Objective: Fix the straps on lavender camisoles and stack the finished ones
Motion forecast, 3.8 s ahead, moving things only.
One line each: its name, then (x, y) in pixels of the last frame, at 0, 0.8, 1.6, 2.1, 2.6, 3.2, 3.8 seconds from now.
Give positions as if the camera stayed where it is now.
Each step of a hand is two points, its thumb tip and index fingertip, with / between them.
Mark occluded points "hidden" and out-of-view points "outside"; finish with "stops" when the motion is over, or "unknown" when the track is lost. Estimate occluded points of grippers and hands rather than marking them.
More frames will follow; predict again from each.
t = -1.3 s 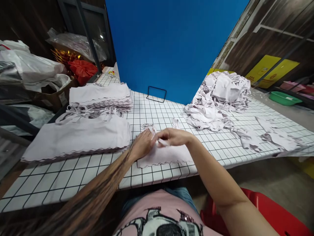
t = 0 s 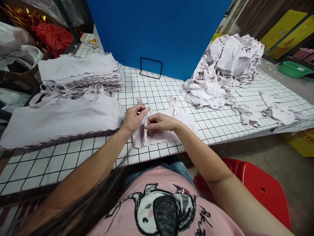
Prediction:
left hand: (149, 109)/(149, 110) (143, 101)/(142, 104) (144, 102)/(141, 105) (142, 101)/(140, 105) (141, 104)/(139, 101) (150, 112)/(150, 113) (149, 111)/(149, 113)
right hand: (146, 129)/(152, 129) (143, 128)/(151, 130) (138, 119)/(139, 116) (146, 124)/(147, 128) (154, 119)/(157, 121) (149, 108)/(153, 109) (149, 107)/(153, 110)

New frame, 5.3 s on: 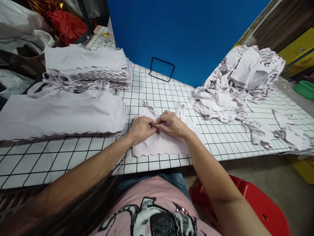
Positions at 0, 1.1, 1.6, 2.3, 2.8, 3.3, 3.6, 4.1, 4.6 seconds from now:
lavender camisole with scalloped hem: (167, 140) (165, 139) (165, 140) (165, 139) (169, 138) (169, 136) (167, 135) (176, 135) (176, 135)
lavender camisole with scalloped hem: hidden hidden hidden hidden hidden hidden hidden (215, 101) (238, 98)
left hand: (157, 128)/(153, 131) (156, 128)/(153, 131) (156, 128)/(153, 131) (157, 128)/(155, 130) (158, 129)/(153, 131) (155, 127)/(152, 125) (154, 123)/(154, 117) (153, 121)/(156, 114) (169, 122)/(166, 113)
right hand: (156, 126)/(156, 127) (158, 125)/(157, 126) (157, 125)/(158, 126) (163, 120)/(163, 128) (158, 108)/(162, 112) (152, 98)/(146, 101) (150, 97)/(148, 99) (188, 104)/(192, 100) (273, 82)/(256, 90)

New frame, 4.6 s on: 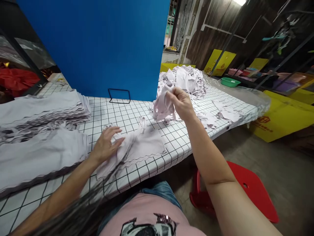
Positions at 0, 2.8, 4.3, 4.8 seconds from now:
lavender camisole with scalloped hem: (163, 105) (134, 171) (144, 151) (123, 158)
left hand: (125, 137)/(124, 130) (95, 165)/(99, 172) (102, 147)/(102, 145) (44, 156)/(51, 168)
right hand: (167, 93)/(166, 98) (164, 142)/(164, 148) (180, 132)/(170, 138) (174, 132)/(174, 139)

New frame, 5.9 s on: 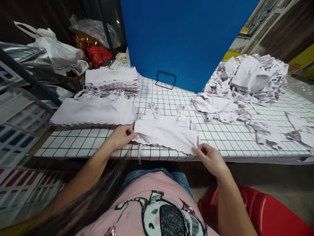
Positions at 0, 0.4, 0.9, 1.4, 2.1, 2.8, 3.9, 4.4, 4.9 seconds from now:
lavender camisole with scalloped hem: (166, 135) (168, 135) (174, 66) (166, 123) (165, 127) (164, 129) (163, 128) (165, 127) (165, 126)
left hand: (140, 134)/(132, 137) (138, 127)/(130, 126) (142, 45)/(137, 45) unknown
right hand: (194, 147)/(200, 154) (207, 141)/(209, 137) (220, 68)/(226, 67) (194, 128)/(199, 130) (197, 138)/(200, 140) (194, 108)/(197, 112) (184, 118)/(190, 122) (201, 132)/(198, 139) (200, 114)/(193, 116)

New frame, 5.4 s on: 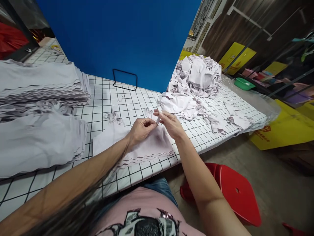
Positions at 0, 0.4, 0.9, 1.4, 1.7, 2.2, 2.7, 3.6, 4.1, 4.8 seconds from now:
lavender camisole with scalloped hem: (133, 142) (135, 143) (138, 144) (138, 144) (137, 145) (136, 147) (137, 147) (136, 148) (135, 146) (137, 148)
left hand: (158, 124)/(158, 126) (149, 122)/(150, 125) (150, 125)/(150, 128) (149, 128)/(147, 132) (148, 128)/(147, 132) (150, 133)/(146, 135) (149, 134)/(144, 137) (150, 136)/(149, 136) (150, 135)/(147, 136) (155, 135)/(155, 125)
right hand: (158, 114)/(152, 115) (149, 118)/(145, 114) (151, 124)/(151, 124) (151, 124)/(149, 124) (149, 127)/(148, 127) (149, 126)/(150, 128) (147, 130)/(147, 131) (149, 130)/(151, 134) (152, 109)/(150, 109) (154, 119)/(152, 113)

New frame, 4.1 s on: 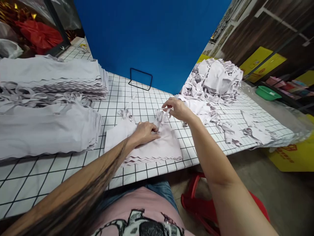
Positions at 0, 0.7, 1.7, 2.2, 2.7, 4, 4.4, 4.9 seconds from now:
lavender camisole with scalloped hem: (144, 144) (145, 147) (138, 143) (138, 143) (139, 144) (137, 145) stops
left hand: (160, 136)/(156, 136) (165, 137)/(165, 126) (128, 119)/(125, 117) (123, 118)/(125, 118) (123, 117)/(125, 118) (121, 121)/(124, 118) (132, 128)/(135, 129) (129, 122)/(130, 117)
right hand: (164, 110)/(163, 110) (165, 120)/(163, 114) unknown

